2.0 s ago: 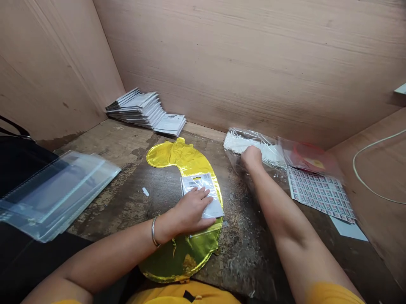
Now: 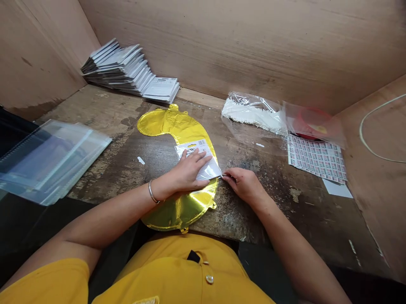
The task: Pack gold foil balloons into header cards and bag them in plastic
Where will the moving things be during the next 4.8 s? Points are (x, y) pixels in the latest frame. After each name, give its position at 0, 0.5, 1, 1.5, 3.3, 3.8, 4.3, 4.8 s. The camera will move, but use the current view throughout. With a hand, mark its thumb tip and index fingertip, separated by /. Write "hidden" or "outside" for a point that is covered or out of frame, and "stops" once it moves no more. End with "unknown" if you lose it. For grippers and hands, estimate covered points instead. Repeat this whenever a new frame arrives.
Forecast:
white balloon packet in clear plastic sleeve: (199, 161) (198, 159) (195, 162) (202, 162) (206, 167) (204, 166) (205, 160) (205, 159)
left hand: (207, 181)/(212, 159) (207, 180)/(213, 167) (174, 192)/(188, 189) (181, 191)/(193, 188) (201, 195)/(201, 188) (199, 184)/(197, 186) (196, 172)/(193, 152) (195, 158)/(197, 155)
right hand: (223, 176)/(222, 177) (220, 173)/(216, 174) (215, 192)/(206, 184) (197, 191)/(191, 189) (280, 267)/(278, 267) (217, 184)/(222, 187) (217, 176)/(220, 173) (225, 166)/(225, 160)

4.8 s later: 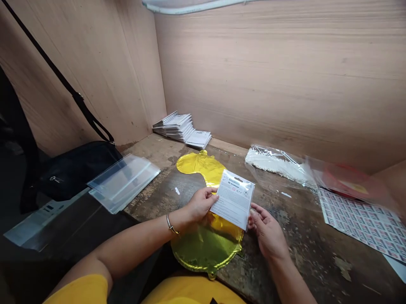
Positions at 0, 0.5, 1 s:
white balloon packet in clear plastic sleeve: (233, 198) (229, 195) (214, 147)
left hand: (225, 196)/(225, 194) (227, 210)/(236, 200) (203, 159)/(212, 153)
right hand: (252, 208)/(250, 203) (243, 201)/(235, 201) (230, 211)/(228, 200)

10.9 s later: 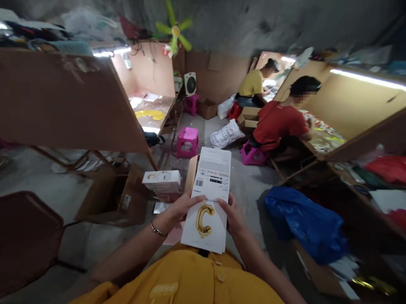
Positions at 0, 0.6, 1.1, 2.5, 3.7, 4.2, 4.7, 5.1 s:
stack of unfolded header cards: (208, 199) (301, 188) (308, 162) (306, 127) hidden (248, 116) (227, 102) (208, 91)
left hand: (206, 195)/(208, 190) (303, 179)/(290, 177) (310, 155)/(295, 156) (307, 123)/(302, 126) unknown
right hand: (218, 199)/(219, 190) (318, 182)/(320, 174) (306, 151)/(304, 152) (299, 104)/(300, 106) unknown

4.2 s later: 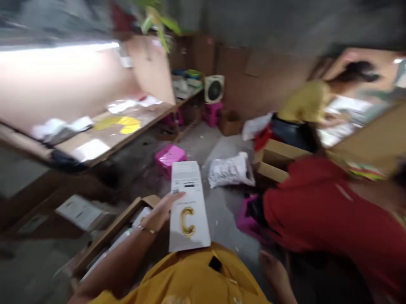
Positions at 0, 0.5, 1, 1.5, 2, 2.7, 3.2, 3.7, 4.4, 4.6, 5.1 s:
stack of unfolded header cards: (188, 204) (163, 154) (155, 119) (130, 106) (143, 96) (166, 103) (167, 103) (168, 103) (165, 103) (165, 102) (161, 99)
left hand: (187, 195)/(189, 193) (165, 147)/(170, 147) (156, 117)/(160, 118) (129, 101)/(134, 103) (141, 99)/(145, 99) (165, 105)/(167, 104) (166, 106)/(167, 103) (152, 118)/(153, 116) (146, 119)/(148, 119) (147, 117)/(149, 117) (150, 114)/(151, 115)
right hand: (249, 237)/(249, 240) (183, 140)/(192, 132) (174, 111)/(176, 118) (138, 105)/(141, 110) unknown

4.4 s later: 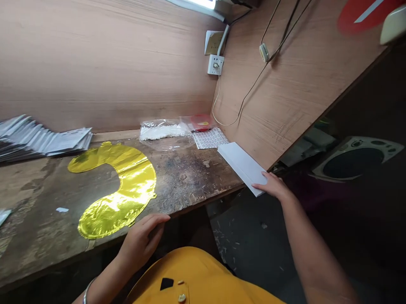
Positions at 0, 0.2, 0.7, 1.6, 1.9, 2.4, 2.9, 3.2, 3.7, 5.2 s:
header card with gold letter C: hidden hidden (246, 163) (199, 187) (198, 188) (207, 207) (206, 205) (202, 210) (205, 210) (212, 165)
left hand: (161, 225)/(169, 220) (172, 209)/(179, 208) (188, 198)/(191, 199) (188, 179)/(189, 185) (188, 185)/(189, 184) (190, 185)/(195, 184) (200, 186)/(200, 192) (202, 194)/(201, 199) (205, 199)/(206, 203) (208, 179)/(210, 172)
right hand: (253, 183)/(260, 172) (255, 183)/(262, 174) (267, 173)/(263, 174) (204, 175)/(202, 181) (208, 183)/(204, 182) (210, 181)/(213, 186) (216, 186)/(216, 192) (216, 185)/(211, 182) (214, 187)/(213, 195) (244, 174)/(248, 164)

